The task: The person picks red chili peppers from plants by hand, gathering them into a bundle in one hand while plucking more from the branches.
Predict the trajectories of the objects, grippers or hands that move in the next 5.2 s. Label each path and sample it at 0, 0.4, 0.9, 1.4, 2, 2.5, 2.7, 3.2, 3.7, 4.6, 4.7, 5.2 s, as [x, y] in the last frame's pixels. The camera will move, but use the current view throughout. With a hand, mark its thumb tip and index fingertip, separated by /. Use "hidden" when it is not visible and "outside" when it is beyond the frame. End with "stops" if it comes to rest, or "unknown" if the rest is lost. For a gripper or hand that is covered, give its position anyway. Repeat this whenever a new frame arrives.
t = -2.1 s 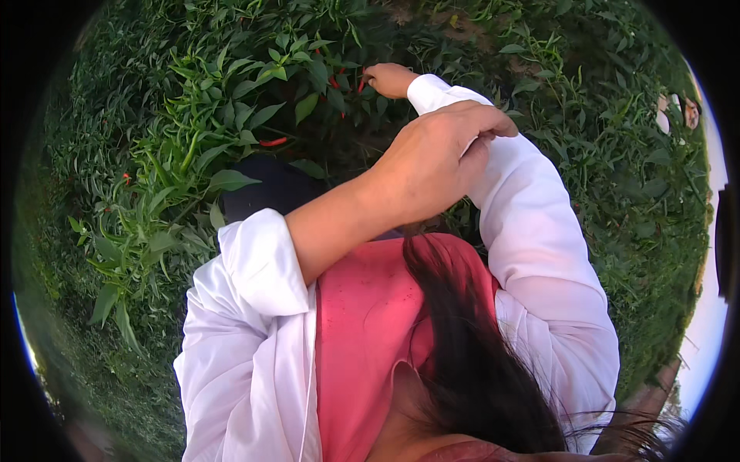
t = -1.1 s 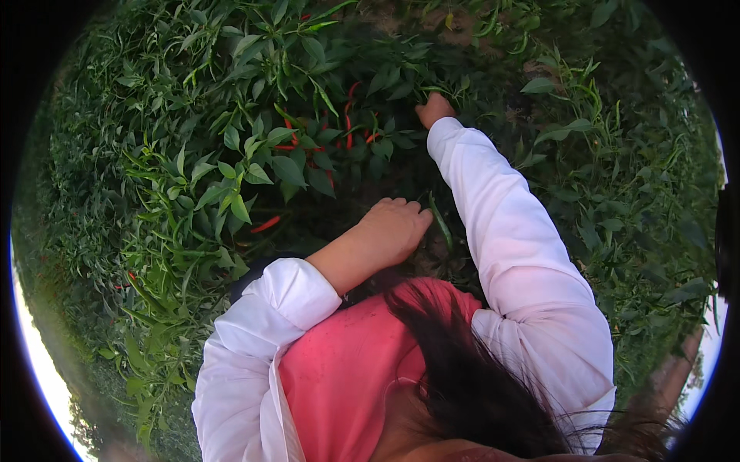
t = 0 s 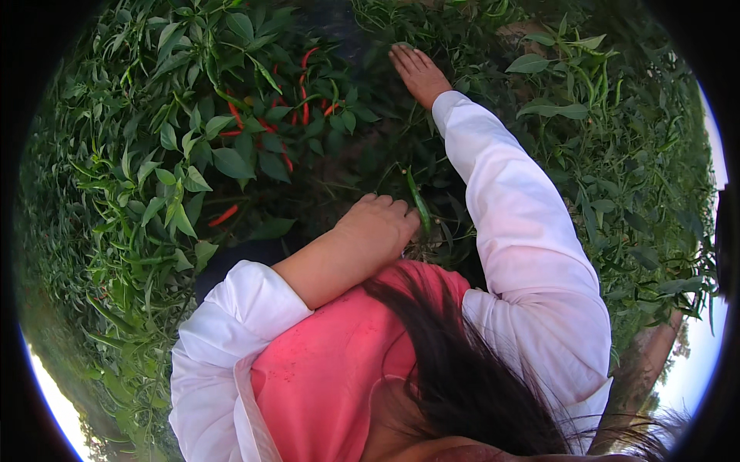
single red chili pepper: hidden hidden hidden [390, 82] hidden hidden hidden hidden [408, 41] [632, 148] [619, 136] [284, 258]
leafy chili branch: hidden hidden hidden hidden hidden hidden hidden outside hidden [626, 56] [626, 56] hidden
left hand: [397, 237]/[406, 218] [382, 241]/[400, 215] [378, 231]/[396, 197] [399, 177]/[406, 151] outside outside outside outside [198, 14]/[218, 18] [536, 84]/[526, 35] [518, 91]/[510, 45] [285, 245]/[317, 213]
right hand: [410, 75]/[395, 59] [426, 105]/[426, 100] [402, 99]/[407, 96] [389, 95]/[386, 99] [383, 65]/[379, 70] [399, 75]/[393, 76] [402, 76]/[396, 75] [397, 74]/[393, 76] [401, 55]/[397, 60] [626, 163]/[619, 148] [617, 157]/[609, 141] [315, 289]/[309, 280]

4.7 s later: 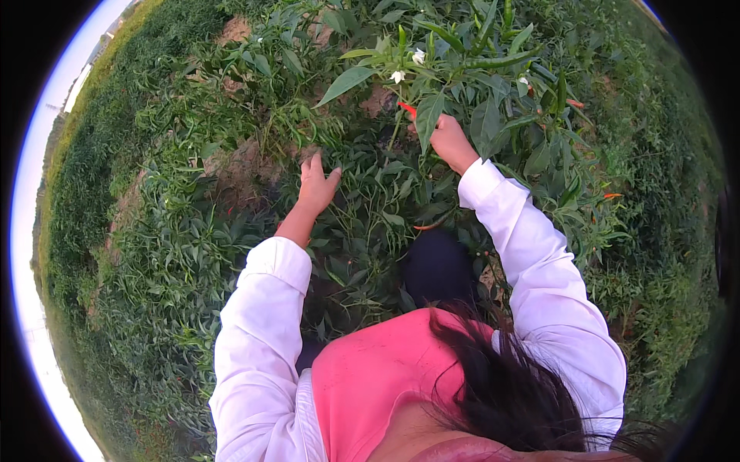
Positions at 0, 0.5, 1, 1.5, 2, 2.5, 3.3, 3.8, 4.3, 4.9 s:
single red chili pepper: [407, 109] [269, 326] [266, 333] outside hidden hidden outside [275, 319] [282, 315] [289, 310]
left hand: [339, 171]/[318, 153] [257, 312]/[270, 297] [243, 327]/[252, 315] outside unknown
right hand: [415, 122]/[409, 119] [283, 332]/[287, 333] [291, 312]/[288, 309] outside unknown

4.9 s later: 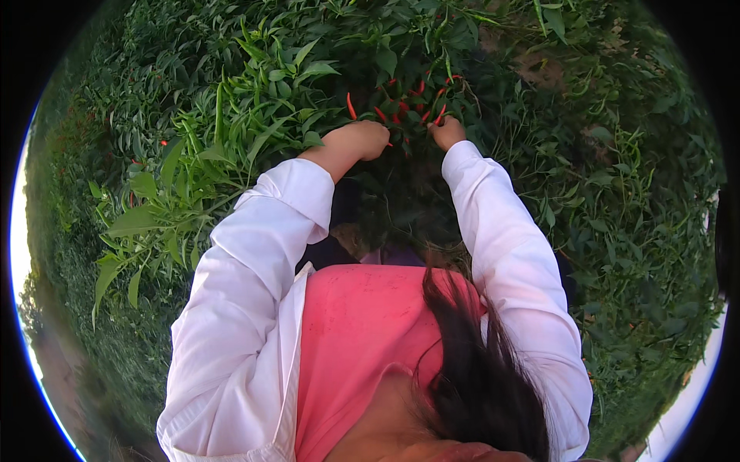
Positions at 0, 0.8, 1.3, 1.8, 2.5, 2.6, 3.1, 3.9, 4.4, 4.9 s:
single red chili pepper: [388, 144] hidden hidden hidden [404, 126] [409, 143] [396, 141] hidden hidden hidden
bunch of red chili peppers: hidden hidden [431, 109] [436, 98] [427, 106] [439, 113] [412, 107] [432, 115] [436, 117] [426, 106]
left hand: [369, 145]/[374, 143] [375, 166]/[376, 163] [375, 172]/[376, 168] [376, 170]/[376, 166] [410, 129]/[407, 131] [411, 146]/[410, 144] [395, 146]/[403, 137] [412, 128]/[409, 116] stops
right hand: [428, 124]/[435, 123] [417, 116]/[420, 123] [417, 122]/[425, 125] [421, 105]/[419, 107] [417, 116]/[412, 119] [426, 119]/[419, 123] [404, 112]/[409, 108] [422, 117]/[419, 116] [424, 120]/[420, 121] [411, 116]/[410, 119]

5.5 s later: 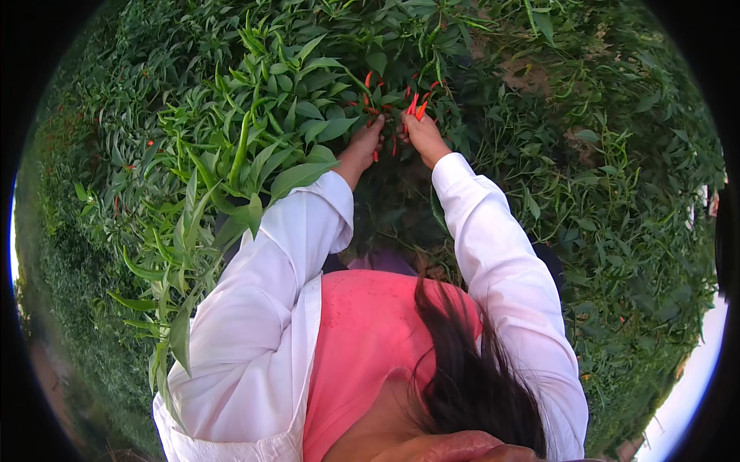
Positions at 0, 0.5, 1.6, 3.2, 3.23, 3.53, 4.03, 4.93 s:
bunch of red chili peppers: [416, 110] [404, 108] [430, 109] [453, 121] [449, 117] [386, 134] [416, 120] [406, 115]
left hand: [384, 118]/[386, 121] [391, 123]/[392, 125] [398, 155]/[405, 140] [393, 173]/[404, 167] [391, 174]/[403, 167] [390, 189]/[403, 182] [396, 190]/[407, 184] [398, 197]/[403, 194]
right hand: [405, 114]/[399, 117] [396, 111]/[399, 105] [425, 113]/[426, 117] [438, 121]/[434, 124] [434, 119]/[430, 123] [392, 140]/[391, 133] [400, 129]/[402, 127] [397, 125]/[402, 131]

